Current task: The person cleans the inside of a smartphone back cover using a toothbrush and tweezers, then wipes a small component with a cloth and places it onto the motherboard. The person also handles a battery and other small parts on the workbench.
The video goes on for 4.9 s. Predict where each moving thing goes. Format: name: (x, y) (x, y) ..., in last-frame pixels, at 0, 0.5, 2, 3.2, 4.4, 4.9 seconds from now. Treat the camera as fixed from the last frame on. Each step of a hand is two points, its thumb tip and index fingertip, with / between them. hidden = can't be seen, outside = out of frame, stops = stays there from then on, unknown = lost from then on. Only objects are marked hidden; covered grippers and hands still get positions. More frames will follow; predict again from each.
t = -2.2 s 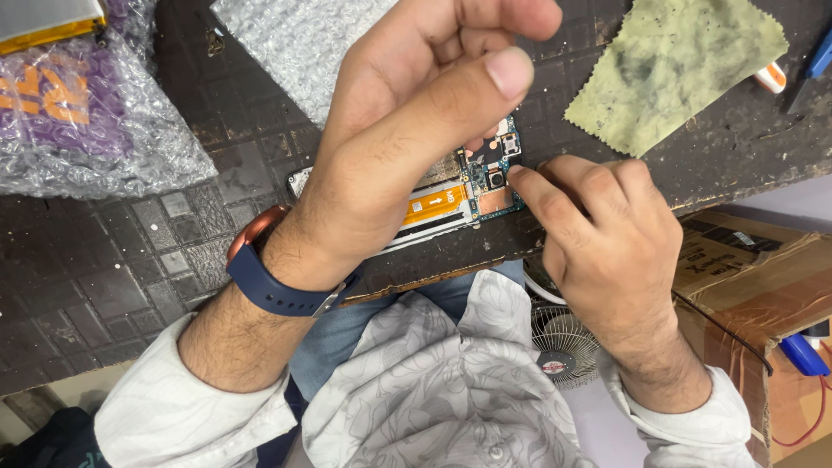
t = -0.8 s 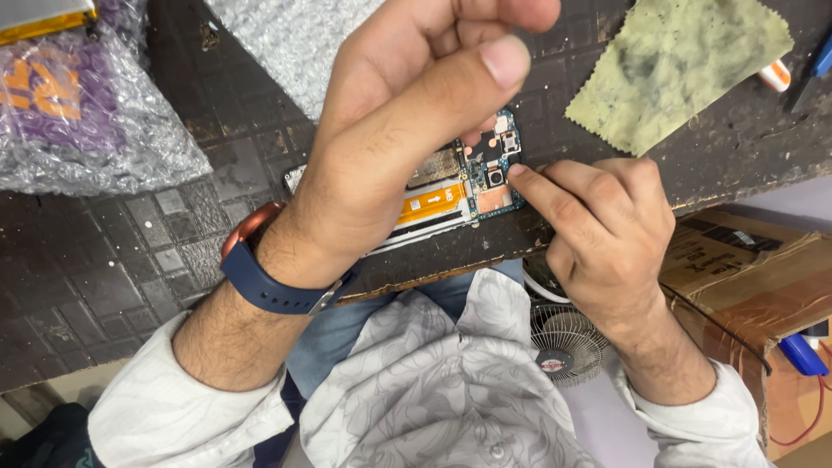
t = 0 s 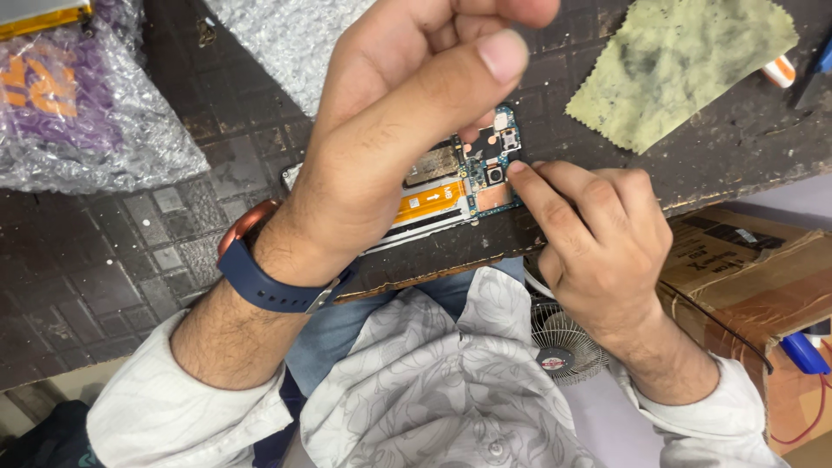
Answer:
left hand: (476, 66)/(516, 29) (475, 66)/(514, 30) (469, 58)/(511, 29) (466, 29)/(502, 11) outside outside
right hand: (557, 216)/(520, 169) (560, 207)/(520, 156) (549, 213)/(515, 168) (545, 209)/(513, 161) (545, 183)/(558, 153) outside

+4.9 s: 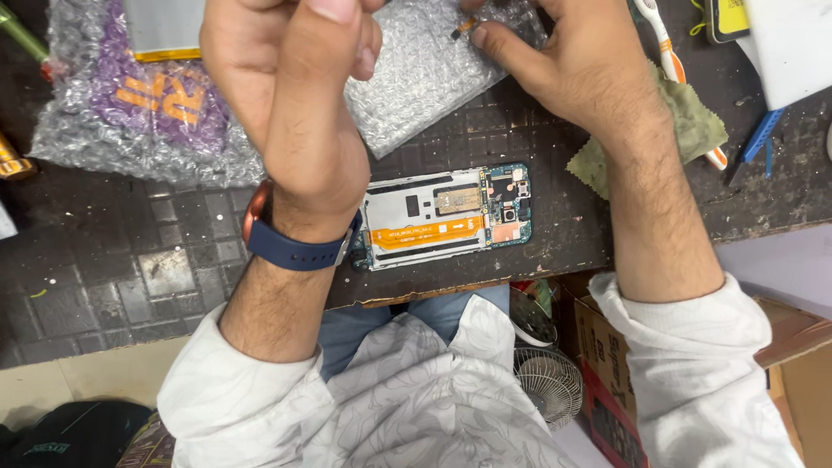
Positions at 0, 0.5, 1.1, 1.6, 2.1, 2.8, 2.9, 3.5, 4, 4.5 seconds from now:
small orange flex-cable component: (464, 27) (489, 101) (516, 183) stops
left hand: (329, 5)/(352, 28) (364, 7)/(377, 54) (405, 8)/(400, 64) (391, 27)/(391, 72) (402, 36)/(397, 78) (394, 48)/(377, 82) (397, 49)/(383, 89) (389, 48)/(372, 85) (388, 50)/(378, 86) (382, 45)/(378, 76)
right hand: (493, 39)/(496, 13) (566, 38)/(560, 41) (524, 172)/(522, 162) (515, 178)/(513, 168) (510, 179)/(509, 168) (541, 195)/(517, 173) (544, 199)/(514, 175) (532, 206)/(510, 172) (527, 207)/(508, 175) (552, 197)/(519, 179)

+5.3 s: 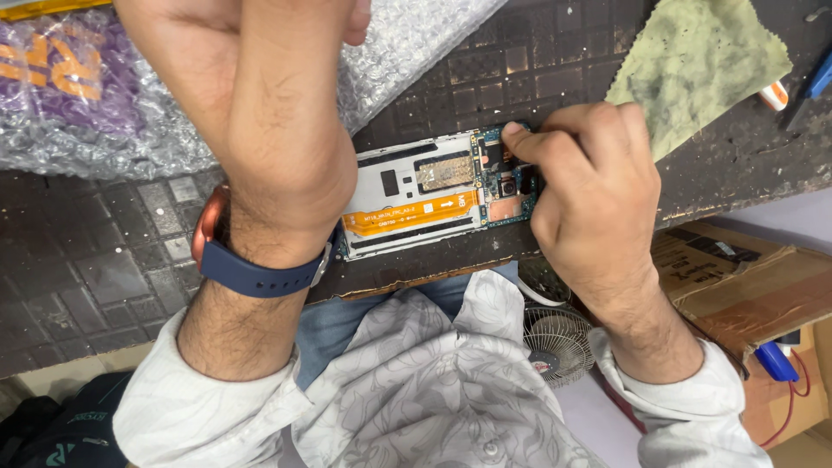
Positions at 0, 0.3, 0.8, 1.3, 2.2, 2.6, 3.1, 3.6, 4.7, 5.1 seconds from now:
left hand: outside/(342, 30) outside/(333, 28) outside/(345, 36) outside/(326, 16) outside/(313, 16) outside/(338, 33) outside outside outside outside
right hand: (550, 155)/(515, 132) (569, 157)/(529, 132) (565, 163)/(517, 131) (557, 158)/(514, 129) (551, 173)/(510, 141) (563, 169)/(517, 135) (556, 166)/(502, 146) (561, 175)/(508, 145) (728, 220)/(784, 198) (752, 249)/(792, 212)

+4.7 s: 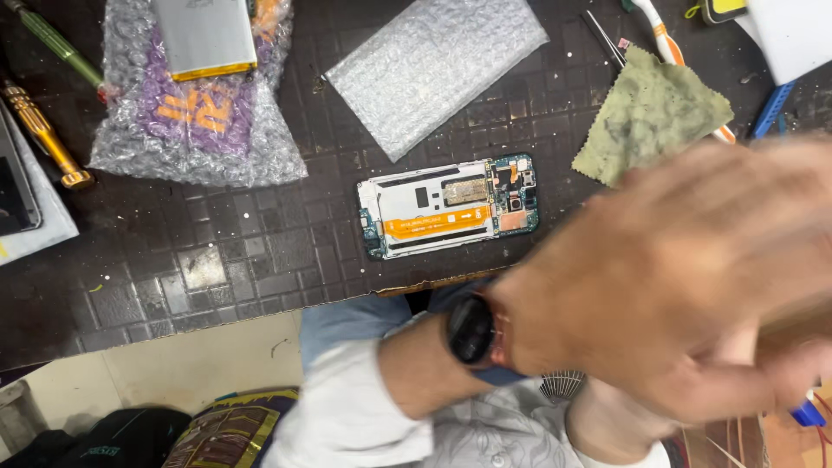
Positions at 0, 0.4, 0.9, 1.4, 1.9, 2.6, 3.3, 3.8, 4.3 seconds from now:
white bubble wrap pouch: (435, 68) (435, 68) (435, 68) (435, 68) (454, 56) (371, 16) (327, 14) hidden hidden
left hand: (822, 363)/outside outside (411, 306)/(435, 264) (234, 334)/(107, 373) (421, 136)/(380, 36) (362, 33)/(349, 23) (273, 12)/outside unknown
right hand: (692, 227)/(729, 204) (712, 248)/(737, 214) (615, 166)/(646, 133) (618, 169)/(623, 164) (627, 174)/(629, 168) (625, 173)/(626, 171) (626, 172)/(628, 169) (623, 172)/(625, 168) (616, 175)/(624, 165)

